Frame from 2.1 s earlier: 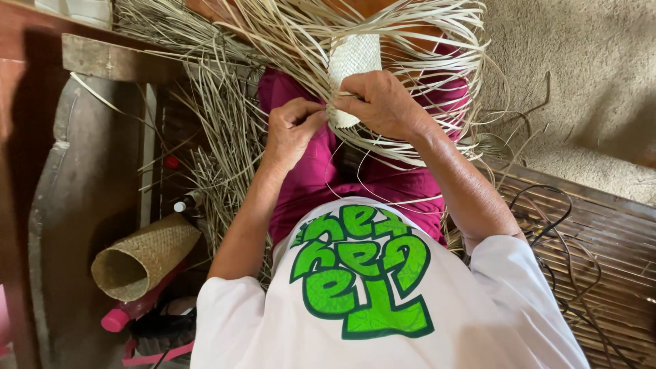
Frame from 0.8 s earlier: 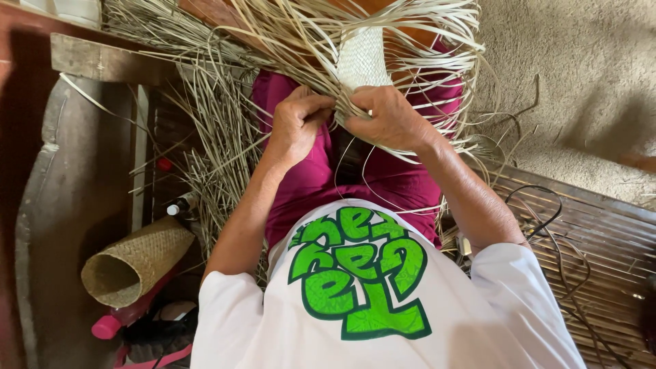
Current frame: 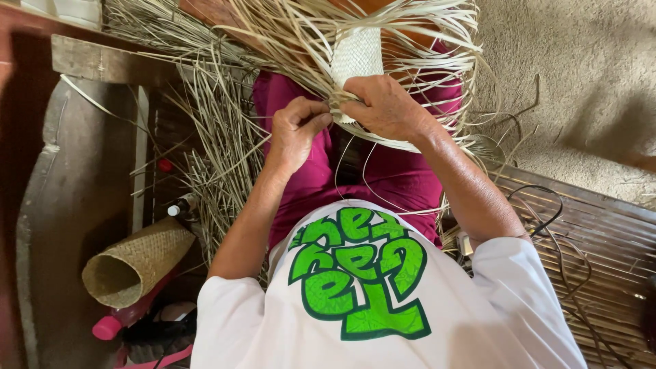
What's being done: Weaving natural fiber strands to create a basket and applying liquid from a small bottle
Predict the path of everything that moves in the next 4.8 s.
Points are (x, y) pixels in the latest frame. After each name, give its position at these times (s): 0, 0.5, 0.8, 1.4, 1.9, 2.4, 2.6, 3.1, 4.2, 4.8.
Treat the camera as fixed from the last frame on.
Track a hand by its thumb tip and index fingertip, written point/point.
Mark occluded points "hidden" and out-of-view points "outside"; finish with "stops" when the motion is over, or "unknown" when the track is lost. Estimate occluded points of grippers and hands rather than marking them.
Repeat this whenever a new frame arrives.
partly woven pale fiber basket with loose strands: (357, 69) (357, 68) (359, 67) (357, 61) (358, 61) (358, 66) (363, 76) (360, 87) (345, 90) (349, 88)
left hand: (332, 121)/(330, 114) (332, 118)/(337, 109) (334, 108)/(329, 102) (336, 119)/(332, 113) (337, 117)/(336, 109) (333, 106)/(331, 97) (324, 112)/(331, 103) (336, 110)/(331, 109) (326, 120)/(317, 118) (322, 107)/(319, 119)
right hand: (344, 109)/(357, 111) (339, 106)/(347, 104) (345, 108)/(350, 110) (340, 115)/(360, 113) (340, 103)/(360, 104) (342, 123)/(356, 116) (343, 128)/(358, 127) (340, 137)/(345, 137) (321, 127)/(311, 109) (311, 131)/(314, 129)

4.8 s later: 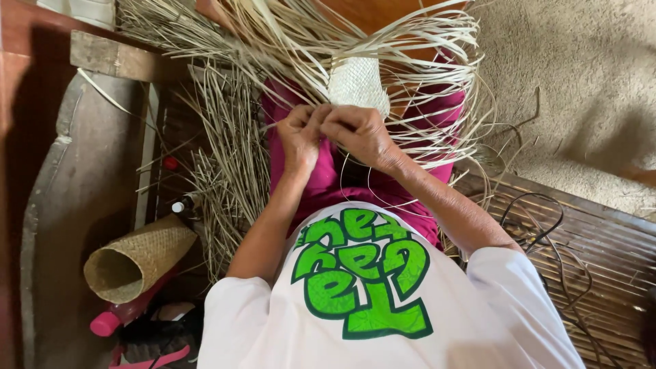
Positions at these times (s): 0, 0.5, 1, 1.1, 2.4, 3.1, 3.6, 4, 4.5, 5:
left hand: (330, 109)/(326, 121) (329, 110)/(323, 125) (341, 168)/(338, 173) (349, 175)/(348, 177) (319, 126)/(319, 123) (322, 122)/(322, 114) (323, 121)/(324, 115) (325, 123)/(325, 119) (324, 122)/(320, 120) (318, 119)/(319, 119)
right hand: (319, 131)/(322, 129) (297, 178)/(295, 163) (331, 139)/(338, 145) (331, 140)/(338, 145) (313, 110)/(321, 115) (316, 111)/(323, 116) (330, 130)/(335, 123) (338, 134)/(341, 134) (308, 111)/(305, 110) (318, 96)/(318, 96)

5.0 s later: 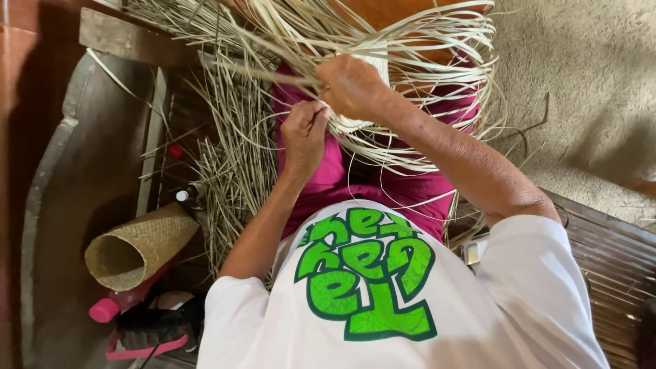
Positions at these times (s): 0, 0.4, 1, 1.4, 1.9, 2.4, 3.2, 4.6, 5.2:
partly woven pale fiber basket with loose strands: (359, 87) (357, 86) (361, 84) (359, 86) (355, 87) (353, 91) (355, 103) (337, 108) (336, 104)
left hand: (326, 112)/(326, 112) (324, 112)/(326, 115) (334, 112)/(334, 114) (335, 116)/(331, 113) (323, 110)/(314, 124) (326, 108)/(320, 123) (323, 123)/(313, 130) (293, 117)/(293, 124) (316, 119)/(307, 118)
right hand: (326, 89)/(326, 89) (337, 114)/(350, 117) (348, 122)/(357, 129) (344, 117)/(339, 118) (327, 88)/(338, 92) (325, 93)/(329, 94) (331, 156)/(319, 133) (341, 160)/(345, 162) (317, 138)/(312, 119)

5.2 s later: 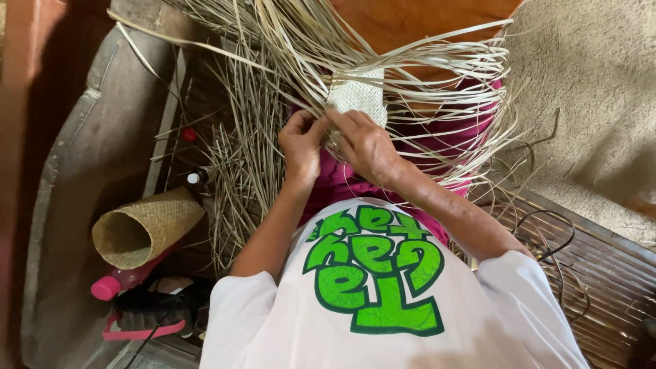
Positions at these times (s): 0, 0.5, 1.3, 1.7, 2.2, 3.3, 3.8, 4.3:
left hand: (335, 118)/(326, 117) (328, 115)/(323, 115) (352, 163)/(349, 166) (325, 116)/(315, 117) (321, 132)/(320, 127) (321, 121)/(321, 122) (323, 120)/(324, 119) (330, 121)/(330, 116)
right hand: (335, 136)/(331, 118) (326, 127)/(328, 118) (355, 124)/(352, 115) (336, 144)/(338, 147) (335, 145)/(338, 139) (316, 111)/(319, 111) (324, 138)/(329, 133) (341, 133)/(347, 136)

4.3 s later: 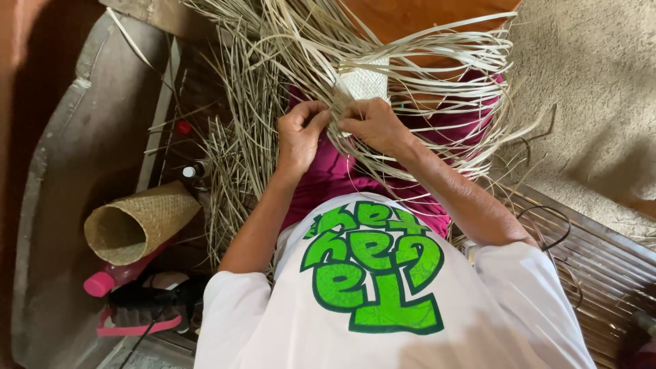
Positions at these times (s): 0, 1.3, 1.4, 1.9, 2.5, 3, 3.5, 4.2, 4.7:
partly woven pale fiber basket with loose strands: (361, 93) (359, 94) (358, 96) (359, 95) (357, 97) (359, 98) (366, 100) (356, 108) (351, 109)
left hand: (329, 114)/(329, 109) (323, 107)/(324, 108) (327, 109)/(326, 108) (332, 115)/(330, 113) (329, 108)/(326, 116) (332, 107)/(329, 112) (339, 109)/(335, 114) (326, 113)/(324, 124) (209, 51)/(200, 53)
right hand: (341, 127)/(347, 130) (338, 127)/(336, 123) (336, 127)/(336, 123) (342, 116)/(342, 118) (332, 102)/(337, 102) (329, 97)/(336, 94) (366, 122)/(372, 123) (360, 157)/(364, 156) (354, 164)/(360, 164)

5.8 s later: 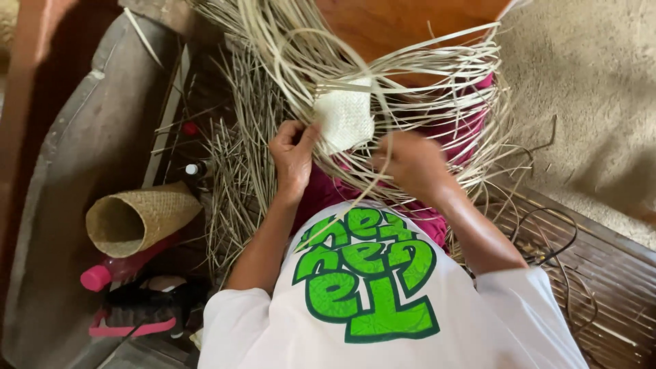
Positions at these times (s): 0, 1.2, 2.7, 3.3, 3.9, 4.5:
left hand: (320, 126)/(314, 133) (312, 123)/(306, 120) (311, 123)/(300, 120) (302, 117)/(305, 124) (314, 122)/(304, 118) (313, 129)/(309, 125)
right hand: (376, 165)/(380, 154) (478, 86)/(418, 102) (308, 129)/(302, 116) (263, 239)/(254, 226) (329, 146)/(333, 152) (314, 127)/(311, 122)

